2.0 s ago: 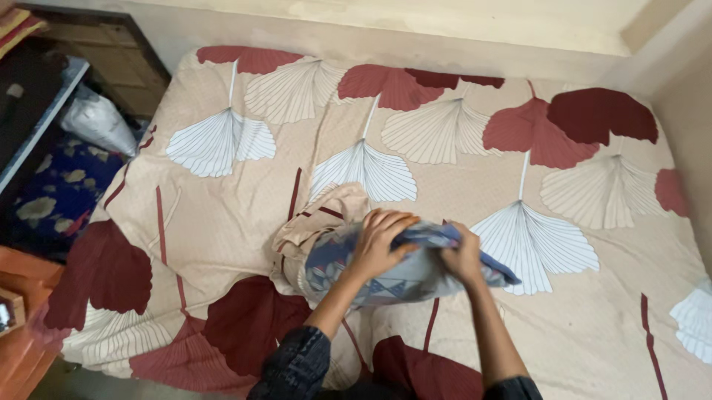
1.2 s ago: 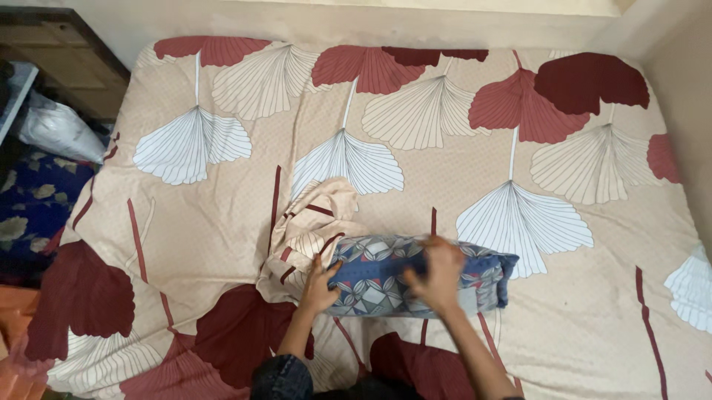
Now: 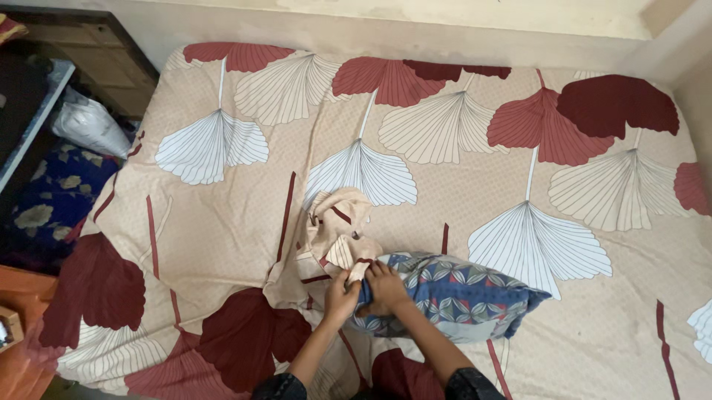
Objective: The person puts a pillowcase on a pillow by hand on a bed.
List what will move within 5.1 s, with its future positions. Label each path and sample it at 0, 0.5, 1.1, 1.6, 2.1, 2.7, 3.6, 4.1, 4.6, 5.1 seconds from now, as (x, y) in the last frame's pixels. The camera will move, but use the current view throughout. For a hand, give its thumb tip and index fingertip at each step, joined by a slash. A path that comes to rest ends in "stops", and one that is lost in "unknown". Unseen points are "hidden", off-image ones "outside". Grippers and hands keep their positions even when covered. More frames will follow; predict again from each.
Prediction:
blue patterned pillow: (447, 297) (458, 323) (444, 338) (437, 334) (435, 339) (439, 329) (425, 310) (378, 290) (384, 291) (426, 303)
beige pillowcase with maroon stripes: (332, 239) (349, 239) (383, 237) (391, 230) (395, 235) (450, 240) (462, 212) (375, 221) (388, 212) (386, 216)
left hand: (355, 282)/(351, 272) (385, 269)/(381, 254) (389, 265)/(378, 266) (389, 261)/(388, 255) (404, 276)/(410, 262) (477, 312)/(472, 314) (373, 245)/(364, 224) (378, 250)/(375, 257) (392, 258)/(395, 256) (403, 249)/(383, 216)
right hand: (361, 311)/(367, 269) (377, 292)/(384, 289) (389, 297)/(392, 272) (397, 284)/(407, 259) (399, 288)/(406, 261) (430, 286)/(441, 269) (503, 247)/(502, 240) (378, 313)/(402, 263) (384, 277)/(418, 243) (443, 259)/(428, 233)

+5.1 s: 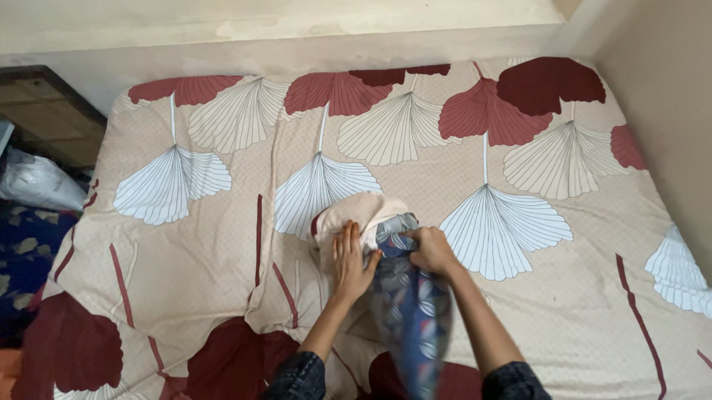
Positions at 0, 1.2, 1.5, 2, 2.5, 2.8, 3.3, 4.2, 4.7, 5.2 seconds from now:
blue patterned pillow: (409, 300) (419, 332) (418, 338) (425, 332) (425, 343) (439, 334) (428, 343) (459, 294) (437, 290) (435, 293)
beige pillowcase with maroon stripes: (354, 222) (354, 264) (355, 268) (364, 284) (410, 249) (437, 258) (341, 282) (335, 280) (344, 289) (339, 284)
left hand: (380, 251)/(355, 222) (368, 281)/(364, 279) (386, 287)/(381, 280) (434, 310)/(426, 310) (403, 336)/(401, 330) (453, 384)/(436, 383) (351, 293)/(354, 309) (372, 322)/(368, 330) (362, 289)/(362, 300) (351, 300)/(355, 310)
right hand: (419, 254)/(401, 232) (384, 304)/(389, 278) (390, 302)/(391, 290) (380, 305)/(381, 288) (395, 288)/(399, 266) (394, 292)/(396, 267) (388, 308)/(385, 280) (444, 257)/(458, 268) (422, 287)/(430, 289) (427, 291)/(439, 292)

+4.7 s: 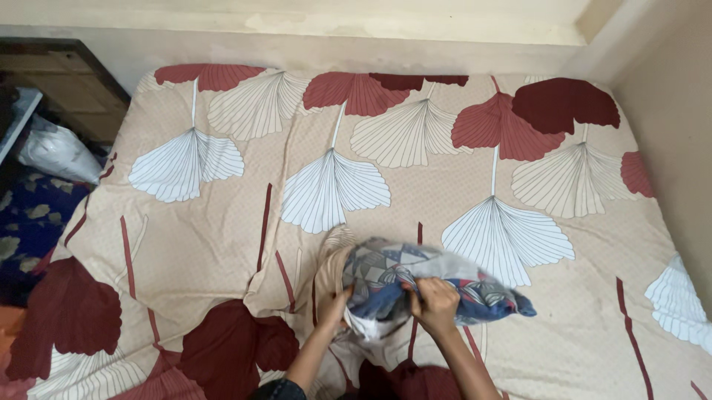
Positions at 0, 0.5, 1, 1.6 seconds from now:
blue patterned pillow: (423, 289) (421, 292) (422, 303) (410, 352)
beige pillowcase with maroon stripes: (334, 283) (329, 280) (326, 247) (397, 276)
left hand: (351, 285)/(350, 297) (340, 296)/(343, 307) (349, 261)/(347, 252) (362, 355)/(385, 346)
right hand: (408, 285)/(416, 288) (414, 289)/(425, 292) (451, 300)/(454, 314) (466, 232)/(439, 236)

